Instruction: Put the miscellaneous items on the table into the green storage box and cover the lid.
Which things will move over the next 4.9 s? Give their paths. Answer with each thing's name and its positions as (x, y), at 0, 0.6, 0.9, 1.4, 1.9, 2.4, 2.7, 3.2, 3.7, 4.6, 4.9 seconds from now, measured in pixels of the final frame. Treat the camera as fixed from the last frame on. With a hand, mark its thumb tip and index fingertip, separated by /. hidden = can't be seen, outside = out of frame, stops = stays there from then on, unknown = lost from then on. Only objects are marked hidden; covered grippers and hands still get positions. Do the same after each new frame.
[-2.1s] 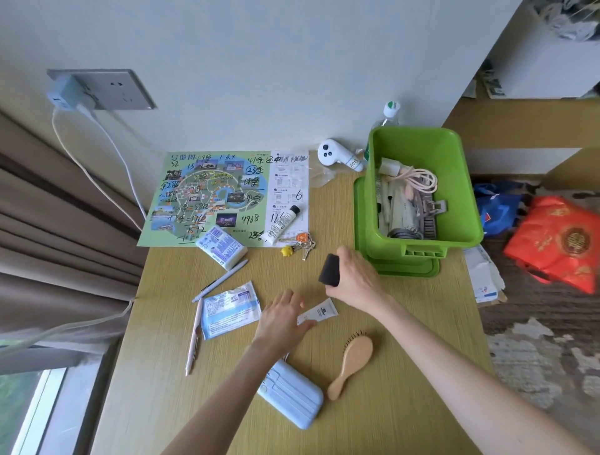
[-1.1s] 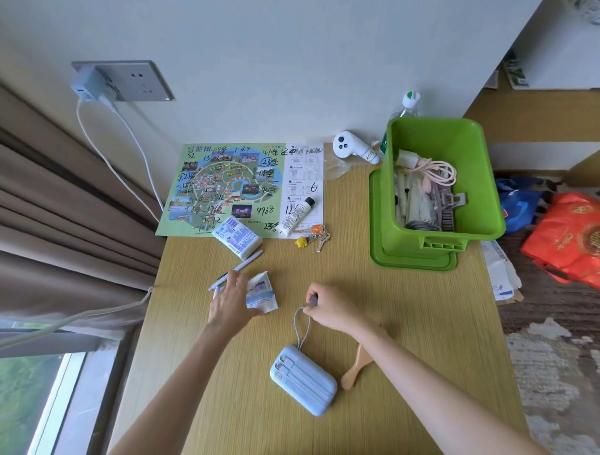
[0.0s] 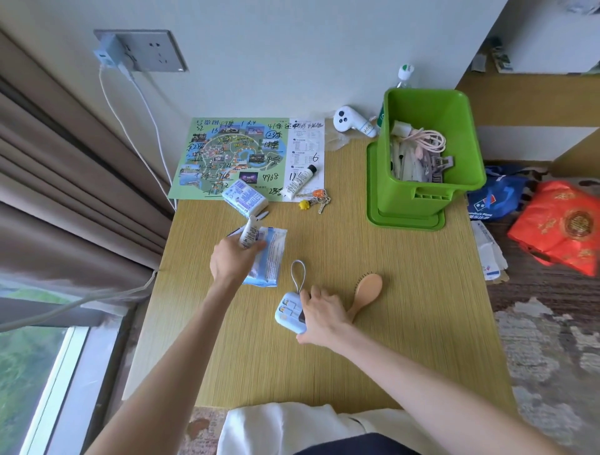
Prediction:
small black case: (304, 315) (389, 165) (435, 122) (411, 157) (427, 145) (434, 135) stops
white tube with black cap: (249, 233) (297, 139) (329, 112) (351, 118) (379, 103) (421, 131) (416, 130) (407, 129) stops
white labeled tube with black cap: (299, 182) (299, 182) (299, 182) (299, 182) (299, 182) (299, 182) (299, 182) (299, 182) (299, 182) (275, 153) (230, 172)
flat blue and white wipes packet: (263, 256) (318, 162) (348, 135) (369, 138) (398, 128) (432, 158) (422, 154) stops
light blue power bank: (293, 314) (377, 153) (433, 101) (409, 144) (417, 150) hidden hidden hidden hidden hidden hidden
keys with yellow and orange charms: (316, 199) (316, 199) (316, 199) (316, 199) (316, 199) (316, 199) (316, 199) (316, 199) (316, 199) (334, 179) (322, 187)
left hand: (264, 240)/(251, 253) (307, 153)/(297, 164) (337, 120)/(326, 132) (359, 120)/(353, 134) (390, 107)/(385, 119) (420, 138)/(414, 142) (417, 136)/(412, 111) (380, 138)/(392, 134) (295, 190)/(300, 181) (280, 159)/(275, 157) (250, 172)/(221, 181)
right hand: (299, 335)/(308, 296) (359, 169)/(389, 160) (409, 116)/(436, 126) (405, 147)/(427, 138) (450, 119)/(461, 102) (467, 154)/(480, 126) (467, 155)/(480, 126) (451, 155)/(459, 130) (346, 201)/(336, 190) (330, 170)/(332, 171) (327, 171)/(325, 172)

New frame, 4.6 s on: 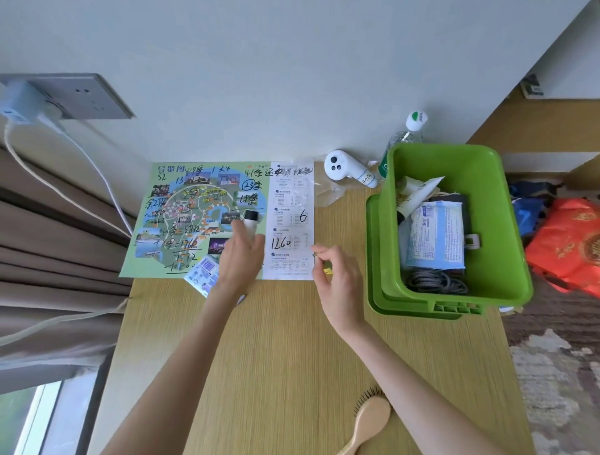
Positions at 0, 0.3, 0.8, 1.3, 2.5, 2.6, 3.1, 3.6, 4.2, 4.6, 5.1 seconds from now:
white labeled tube with black cap: (248, 228) (193, 252) (190, 264) (151, 278) (130, 337) (148, 328) (306, 242) (352, 192) (365, 193) (376, 187) (469, 165)
blue and purple tissue pack: (206, 277) (206, 277) (221, 283) (173, 295) (150, 355) (168, 348) (328, 273) (377, 220) (389, 219) (402, 215) (484, 175)
keys with yellow and orange charms: (325, 265) (310, 274) (309, 319) hidden hidden hidden hidden (449, 263) (426, 278) (421, 269) (415, 259)
light blue pen: (215, 318) (215, 318) (215, 318) (212, 321) (219, 370) (245, 351) (426, 264) (414, 239) (428, 269) hidden hidden
pale pink pen: (178, 397) (178, 397) (178, 397) (178, 397) (197, 412) (225, 394) (425, 275) (417, 238) (408, 246) (408, 228) (408, 228)
left hand: (256, 236)/(249, 232) (217, 252)/(182, 263) (229, 266)/(179, 270) (172, 276)/(158, 278) (148, 341)/(132, 335) (167, 335)/(151, 328) (334, 257)/(308, 240) (386, 204)/(354, 193) (398, 203)/(367, 192) (413, 202)/(378, 189) (479, 184)/(464, 159)
right hand: (320, 258)/(322, 260) (315, 256)/(314, 258) (308, 298)/(303, 296) (224, 312)/(228, 310) (211, 387)/(223, 392) (236, 372)/(250, 363) (421, 251)/(425, 263) (409, 236)/(417, 241) (407, 253)/(404, 253) (427, 241)/(424, 238) (507, 253)/(529, 211)

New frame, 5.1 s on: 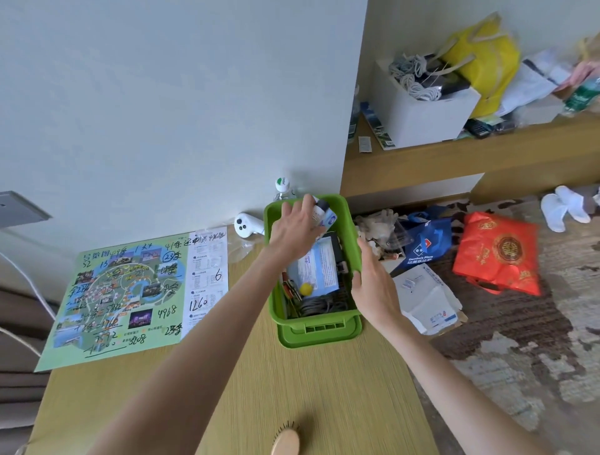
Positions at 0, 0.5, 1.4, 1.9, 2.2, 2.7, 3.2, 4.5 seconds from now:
green storage box: (315, 266) (315, 266) (315, 266) (315, 266) (315, 266) (315, 266) (312, 271) (156, 387)
white labeled tube with black cap: (317, 211) (277, 253) (187, 348) stops
blue and purple tissue pack: (324, 217) (324, 225) (169, 323) stops
wooden hairbrush: (286, 444) (286, 444) (286, 444) (287, 432) (299, 348) (318, 299) (199, 409) (199, 409)
left hand: (324, 224)/(310, 207) (324, 227)/(334, 210) (272, 357)/(276, 351) (283, 453)/(279, 419) (288, 370)/(294, 332) (280, 291)/(271, 273) (272, 294)/(266, 269) (127, 406)/(118, 383)
right hand: (358, 272)/(361, 237) (357, 269)/(361, 237) (350, 363)/(341, 340) (309, 442)/(306, 410) (310, 357)/(313, 333) (331, 284)/(337, 272) (359, 292)/(365, 272) (235, 373)/(240, 351)

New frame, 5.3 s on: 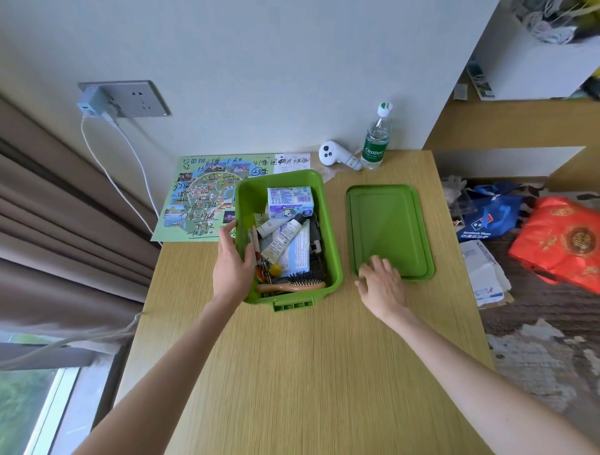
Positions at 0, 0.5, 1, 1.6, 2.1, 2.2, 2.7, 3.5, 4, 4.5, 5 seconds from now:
green storage box: (287, 239) (286, 240) (280, 244) (259, 260) (199, 284) (199, 284) (199, 284) (199, 284) (199, 284) (241, 260) (264, 246)
green box lid: (389, 232) (384, 261) (388, 266) (376, 239) (329, 169) (323, 164) (282, 213) (276, 235) (278, 238) (284, 238) (286, 239)
left hand: (249, 242)/(237, 226) (249, 244)/(237, 226) (250, 243)/(236, 227) (247, 229)/(239, 217) (279, 192)/(278, 188) (278, 182)/(276, 183) (244, 208)/(243, 211) (244, 234)/(231, 228) (249, 241)/(236, 230) (252, 186)/(242, 175) (257, 171)/(258, 182)
right hand: (356, 282)/(360, 272) (341, 297)/(366, 264) (359, 310)/(366, 301) (378, 233)/(384, 242) (393, 174)/(383, 191) (387, 172)/(380, 182) (338, 221)/(341, 229) (331, 248)/(340, 258) (335, 257)/(341, 263) (333, 269)/(335, 283) (334, 269)/(334, 284)

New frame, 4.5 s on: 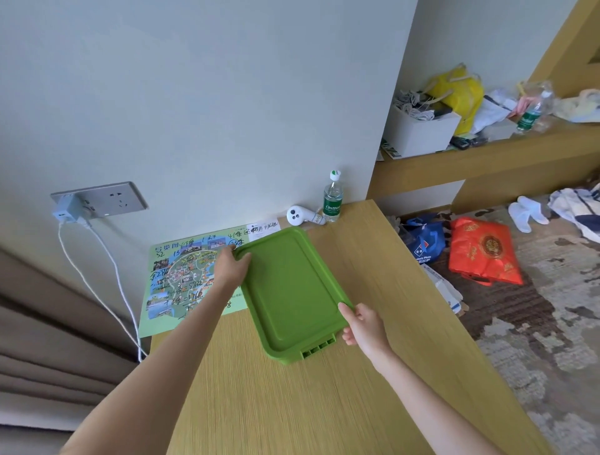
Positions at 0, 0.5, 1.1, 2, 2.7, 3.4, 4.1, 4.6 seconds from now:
green storage box: (293, 303) (294, 294) (296, 340) (291, 339) (295, 342) (271, 304) (198, 247) (182, 239)
green box lid: (292, 291) (293, 292) (299, 322) (292, 331) (295, 329) (270, 292) (196, 237) (180, 229)
left hand: (248, 253)/(234, 246) (248, 239)/(249, 250) (237, 287)/(222, 319) (249, 299)/(243, 274) (232, 308)/(229, 315) (203, 284)/(208, 297) (133, 242)/(137, 252) (122, 234)/(125, 245)
right hand: (341, 307)/(346, 319) (343, 305)/(346, 319) (355, 290)/(368, 302) (334, 305)/(354, 277) (355, 332)/(367, 331) (333, 289)/(339, 294) (243, 220)/(255, 225) (223, 213)/(236, 220)

